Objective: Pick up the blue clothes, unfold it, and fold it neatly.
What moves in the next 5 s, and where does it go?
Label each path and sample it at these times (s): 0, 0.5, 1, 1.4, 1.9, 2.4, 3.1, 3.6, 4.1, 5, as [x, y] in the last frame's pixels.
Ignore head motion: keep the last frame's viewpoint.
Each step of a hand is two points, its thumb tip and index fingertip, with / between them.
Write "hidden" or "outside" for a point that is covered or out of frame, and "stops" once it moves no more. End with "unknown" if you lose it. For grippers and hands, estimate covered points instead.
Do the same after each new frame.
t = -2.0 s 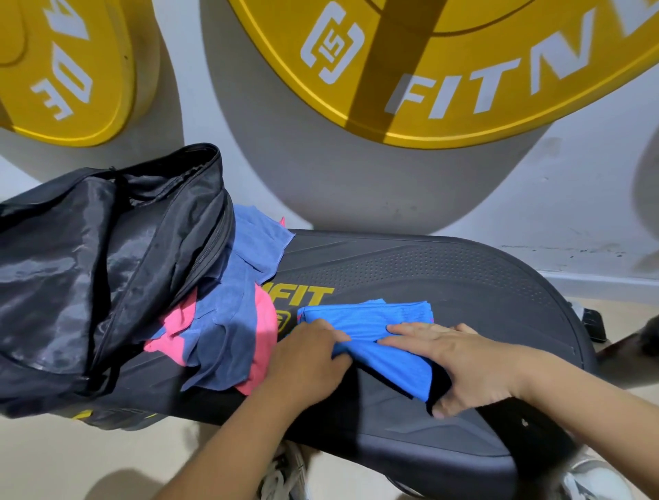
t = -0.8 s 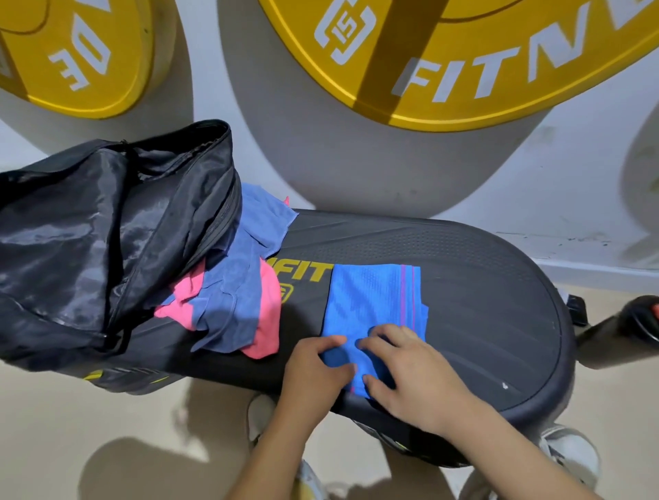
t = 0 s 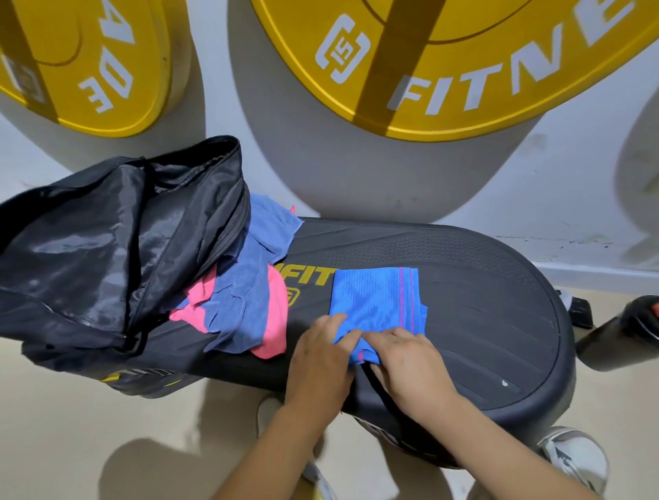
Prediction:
bright blue garment: [377, 307] [379, 354] [382, 349] [377, 347] [375, 346] [378, 345] [395, 336] [364, 315] [363, 408] outside
left hand: [345, 374]/[357, 341] [357, 354]/[352, 357] [348, 321]/[340, 333] [345, 319]/[340, 321] [348, 306]/[335, 319] [370, 390]/[378, 346] [376, 374]/[379, 345] [381, 312]/[376, 290] [341, 349]/[351, 312] [32, 384]/[57, 422]
right hand: [371, 357]/[365, 354] [393, 368]/[396, 354] [394, 318]/[418, 344] [396, 333]/[409, 329] [401, 327]/[386, 309] [399, 326]/[386, 313] [417, 362]/[391, 325] [380, 287]/[368, 295] [396, 392]/[365, 354] outside

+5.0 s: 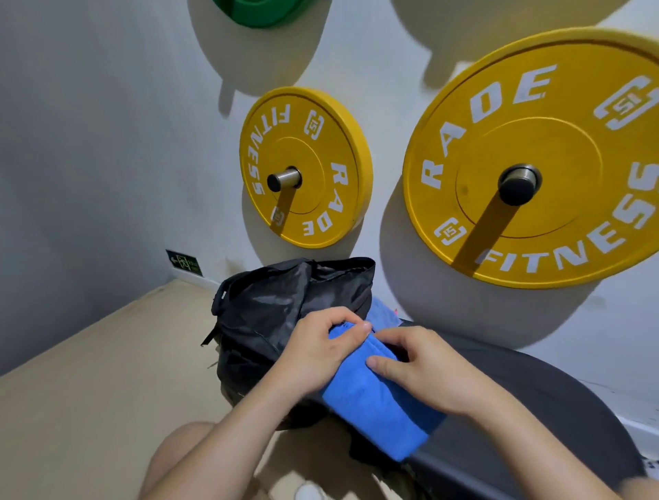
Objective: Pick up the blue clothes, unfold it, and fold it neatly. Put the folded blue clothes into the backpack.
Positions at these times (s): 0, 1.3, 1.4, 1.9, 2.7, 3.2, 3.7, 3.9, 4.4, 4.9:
bright blue garment: [373, 397] [324, 299] [306, 287] [271, 308] hidden hidden hidden hidden hidden hidden
black backpack: [280, 314] [287, 311] [282, 311] [303, 291] [292, 302] [291, 287] [291, 294] [293, 286] [277, 339] [277, 339]
periwinkle blue towel: [382, 315] [382, 315] [382, 315] [382, 315] [382, 315] [382, 315] [351, 307] [352, 294] [352, 318] [352, 261]
left hand: [367, 323]/[371, 334] [256, 263]/[269, 257] [254, 260]/[268, 255] [260, 267]/[272, 260] [357, 341]/[367, 346] [319, 317]/[336, 290] [327, 319]/[342, 305] [350, 314]/[355, 300] [338, 339]/[342, 336] [342, 280]/[353, 286]
right hand: [364, 352]/[366, 363] [330, 286]/[328, 282] [313, 277]/[316, 273] [284, 304]/[287, 299] [364, 291]/[367, 291] [358, 330]/[366, 313] [359, 312]/[358, 321] [369, 292]/[369, 293] [363, 344]/[379, 332] [361, 333]/[377, 302]

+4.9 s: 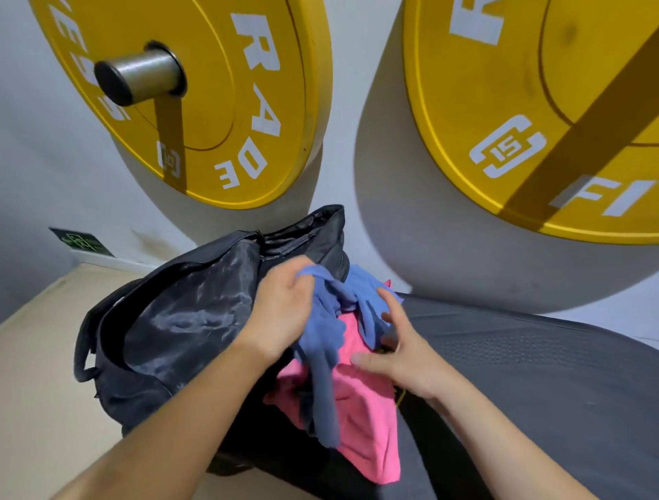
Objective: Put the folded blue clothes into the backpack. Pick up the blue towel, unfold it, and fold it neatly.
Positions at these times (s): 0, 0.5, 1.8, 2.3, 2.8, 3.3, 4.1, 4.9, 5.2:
periwinkle blue towel: [324, 335] [231, 342] hidden hidden hidden [570, 486] [528, 430] [536, 419] [530, 427]
left hand: [303, 277]/[326, 286] [221, 166]/[227, 180] unknown
right hand: [351, 359]/[369, 292] [380, 342]/[381, 349] unknown

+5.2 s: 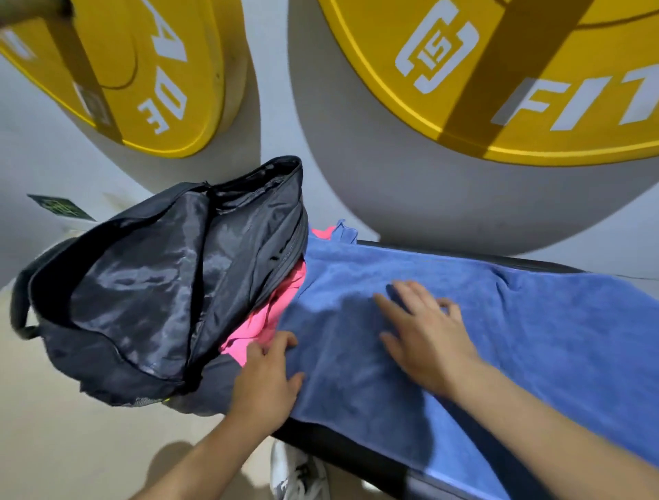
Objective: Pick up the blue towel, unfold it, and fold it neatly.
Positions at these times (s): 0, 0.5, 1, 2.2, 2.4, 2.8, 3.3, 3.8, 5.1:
periwinkle blue towel: [463, 366] [462, 373] [457, 381] [441, 376] [442, 377] [449, 378] [465, 383] [495, 400] [562, 412]
left hand: [303, 372]/[295, 339] [289, 391]/[299, 352] [356, 382]/[347, 350] outside outside outside outside outside outside
right hand: [386, 339]/[381, 302] [342, 424]/[340, 385] [459, 370]/[453, 343] outside outside outside outside outside outside

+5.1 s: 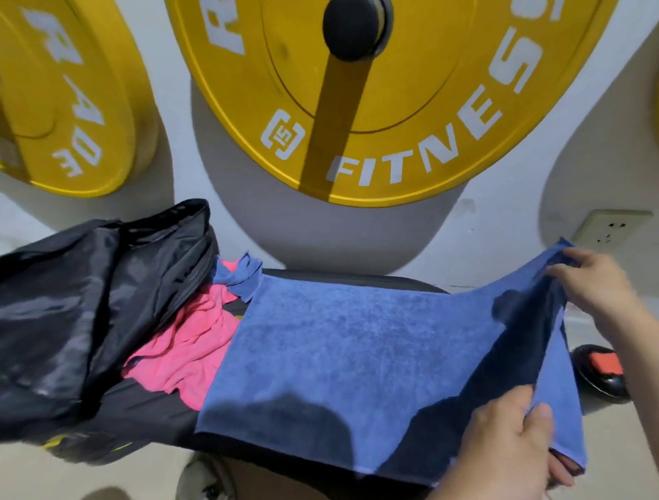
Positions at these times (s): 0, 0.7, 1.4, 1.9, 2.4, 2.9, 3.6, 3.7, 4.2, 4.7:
periwinkle blue towel: [386, 371] [299, 372] [305, 366] [304, 358] [186, 361] outside [329, 400] [328, 395] [338, 400] [327, 390]
pink cloth: [185, 348] [185, 348] [185, 348] [185, 348] [185, 348] [185, 348] [185, 348] [185, 348] [197, 375] [187, 344]
left hand: [543, 399]/[547, 402] [198, 400]/[213, 396] [207, 401]/[205, 396] [218, 408]/[203, 407] [74, 360]/[62, 348] unknown
right hand: [558, 274]/[557, 267] [277, 287]/[266, 290] [264, 294]/[257, 295] [264, 285]/[266, 284] [287, 272]/[311, 264] outside/[473, 408] [394, 330]/[416, 327] [392, 326]/[412, 324] [391, 327]/[389, 320] [384, 326]/[388, 323]

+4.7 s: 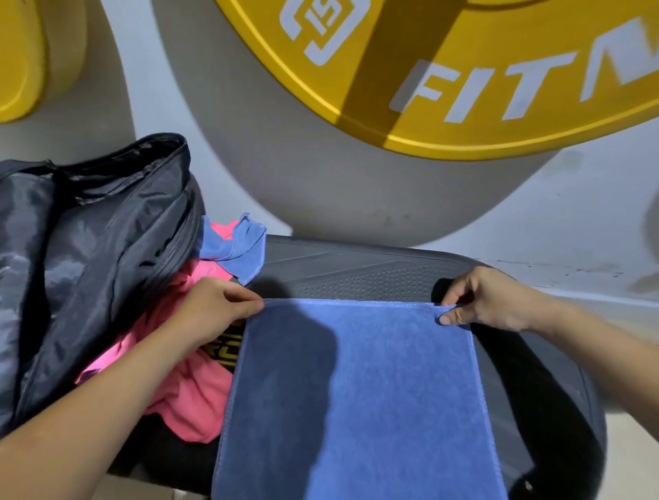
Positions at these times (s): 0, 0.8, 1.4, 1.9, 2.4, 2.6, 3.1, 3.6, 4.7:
periwinkle blue towel: [358, 402] [380, 355] [382, 358] [383, 357] [384, 361] [385, 363] [384, 374] [382, 392] [371, 358]
left hand: [261, 307]/[265, 302] [294, 233]/[287, 226] [220, 407]/[219, 399] [249, 443]/[240, 456] [252, 443]/[248, 454] [253, 435]/[247, 445] [230, 465]/[245, 453] [244, 477]/[250, 488] [263, 300]/[268, 308]
right hand: [436, 325]/[443, 322] [459, 250]/[469, 255] [448, 332]/[456, 311] [503, 460]/[523, 474] [498, 486]/outside [502, 482]/outside outside outside [486, 302]/[485, 309]

